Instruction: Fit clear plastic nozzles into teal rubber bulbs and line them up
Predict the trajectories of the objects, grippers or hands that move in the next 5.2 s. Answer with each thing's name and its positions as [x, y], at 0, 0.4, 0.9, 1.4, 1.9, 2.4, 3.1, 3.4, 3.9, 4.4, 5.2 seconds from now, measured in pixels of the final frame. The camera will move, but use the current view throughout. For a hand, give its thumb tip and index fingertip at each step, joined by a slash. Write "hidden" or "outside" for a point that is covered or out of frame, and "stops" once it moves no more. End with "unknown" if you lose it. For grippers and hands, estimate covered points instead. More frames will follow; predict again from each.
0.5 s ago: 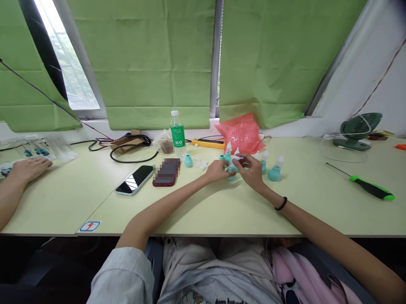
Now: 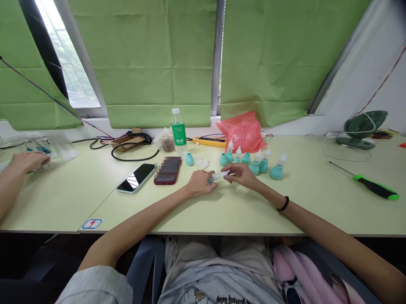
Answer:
teal rubber bulb with clear neck: [210, 179] [211, 181] [215, 181] [217, 179] [244, 172] stops
clear pointed nozzle tip: [225, 174] [223, 177] [224, 180] [226, 172] [245, 159] stops
clear plastic nozzle: hidden hidden hidden hidden hidden [202, 164] [212, 173] [216, 174] [218, 173] [215, 181] [215, 182]
left hand: [215, 183]/[212, 181] [220, 183]/[213, 179] [222, 185]/[213, 182] [226, 183]/[220, 180] [202, 164]/[207, 158] [208, 171]/[208, 171] [213, 173]/[213, 169] [206, 165]/[209, 162] [200, 164]/[205, 164] [213, 186]/[212, 181] [217, 190]/[214, 180]
right hand: [225, 177]/[223, 173] [224, 181]/[220, 175] [226, 185]/[220, 178] [224, 179]/[220, 175] [243, 155]/[244, 159] [240, 159]/[241, 153] [215, 175]/[212, 170] [217, 173]/[216, 173] [217, 172]/[217, 176] [217, 179]/[216, 180] [216, 182]/[214, 183]

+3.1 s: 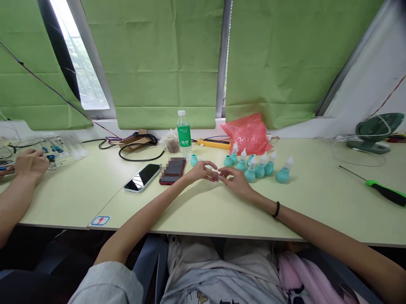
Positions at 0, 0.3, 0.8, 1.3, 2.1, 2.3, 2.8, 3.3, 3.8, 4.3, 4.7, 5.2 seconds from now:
clear plastic nozzle: [217, 175] [221, 175] [222, 175] [219, 182] stops
left hand: [218, 174]/[217, 170] [211, 166]/[213, 163] [205, 165]/[209, 165] [217, 188]/[217, 182] [222, 191]/[218, 182] stops
right hand: [219, 176]/[217, 171] [221, 174]/[220, 175] [222, 173]/[222, 177] [222, 181]/[221, 181] [220, 184]/[218, 185] [220, 184]/[217, 182] [221, 183]/[217, 183] [220, 186]/[216, 186] stops

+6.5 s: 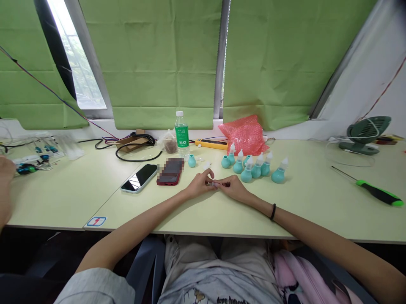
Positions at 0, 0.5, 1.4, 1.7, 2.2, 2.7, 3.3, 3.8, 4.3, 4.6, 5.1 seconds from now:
teal rubber bulb: [192, 161] [192, 161] [192, 161] [192, 161] [192, 161] [191, 159] [211, 178] [209, 182] [207, 180] [206, 183] [209, 184]
clear plastic nozzle: [216, 184] [215, 184] [215, 180] [215, 181] [218, 179] [220, 183] [228, 203] [222, 191] [220, 180] [218, 186] [220, 184]
left hand: [217, 188]/[214, 180] [214, 188]/[213, 180] [216, 187]/[217, 176] [217, 185]/[216, 181] [212, 173]/[212, 167] [195, 163]/[198, 157] [214, 182]/[214, 174] [212, 185]/[215, 179] [211, 185]/[214, 179] [215, 191]/[212, 187] [216, 191]/[215, 185]
right hand: [217, 184]/[211, 182] [217, 187]/[212, 184] [217, 184]/[214, 177] [216, 186]/[213, 178] [218, 183]/[217, 179] [218, 186]/[225, 186] [220, 182]/[220, 183] [222, 194]/[225, 193] [220, 183]/[220, 184] [220, 189]/[218, 189] [218, 187]/[221, 193]

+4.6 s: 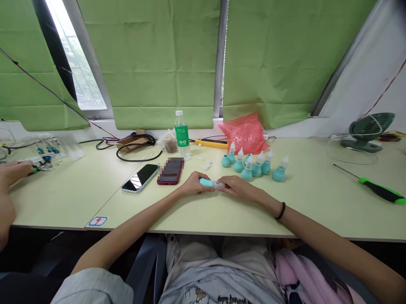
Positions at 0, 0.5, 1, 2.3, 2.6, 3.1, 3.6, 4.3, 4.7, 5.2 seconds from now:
teal rubber bulb: [206, 182] [209, 183] [213, 179] [228, 177] [228, 177] [227, 178] [224, 179] [226, 182] [227, 179] [228, 169]
clear plastic nozzle: [218, 185] [220, 184] [221, 170] [219, 170] [218, 171] [217, 172] [216, 173] [218, 175] [219, 171] [221, 163]
clear pointed nozzle tip: [207, 165] [207, 165] [207, 165] [207, 161] [212, 166] [211, 168] [211, 170] [213, 170] [215, 166] [217, 158]
left hand: [215, 190]/[212, 186] [216, 191]/[215, 184] [222, 186]/[218, 171] [210, 162]/[210, 162] [210, 162]/[212, 163] [211, 169]/[213, 167] [212, 168]/[214, 170] [213, 169]/[213, 171] [214, 165]/[216, 165] [201, 153]/[202, 151]
right hand: [219, 188]/[218, 188] [218, 186]/[221, 192] [219, 176]/[219, 176] [222, 175]/[223, 174] [221, 177]/[221, 174] [220, 178]/[219, 175] [218, 180]/[218, 176] [218, 176]/[217, 180] [219, 174]/[218, 174] [223, 170]/[222, 165]

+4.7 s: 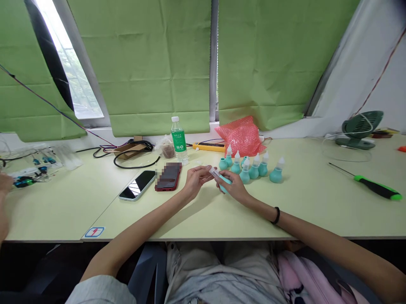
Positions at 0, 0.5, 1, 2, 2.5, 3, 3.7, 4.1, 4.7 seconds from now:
teal rubber bulb: [224, 183] [225, 173] stops
clear plastic nozzle: [216, 176] [218, 167] [224, 169] [228, 168] stops
clear pointed nozzle tip: [212, 171] [214, 162] [224, 163] [228, 162] stops
clear plastic nozzle: [197, 162] hidden hidden hidden [198, 162] [212, 183] [215, 186] stops
left hand: [211, 169]/[213, 170] [199, 158]/[200, 156] [199, 172]/[203, 171] [196, 159]/[200, 157] [197, 162]/[202, 159] [211, 188]/[217, 180] [210, 184]/[211, 182] [210, 185]/[214, 183] [211, 183]/[211, 186]
right hand: [217, 179]/[216, 178] [220, 174]/[220, 169] [224, 173]/[224, 161] [225, 175]/[229, 164] [224, 177]/[227, 168] [214, 186]/[214, 178] [216, 189]/[214, 185] stops

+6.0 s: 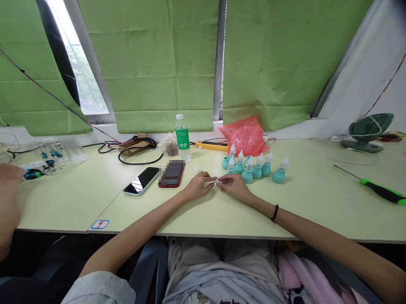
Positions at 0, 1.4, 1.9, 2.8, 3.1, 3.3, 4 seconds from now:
teal rubber bulb: [225, 164] [225, 164] [225, 164] [225, 164] [225, 163] [225, 160] [204, 175]
left hand: [214, 185]/[219, 179] [216, 182]/[216, 188] [216, 183]/[217, 189] [221, 163]/[221, 154] [226, 163]/[224, 161] [227, 164]/[226, 159] [206, 181]/[211, 176]
right hand: [218, 184]/[217, 182] [219, 185]/[216, 181] [218, 187]/[215, 179] [218, 186]/[219, 182] [217, 190]/[222, 187] [217, 192]/[221, 187] [219, 180]/[215, 180]

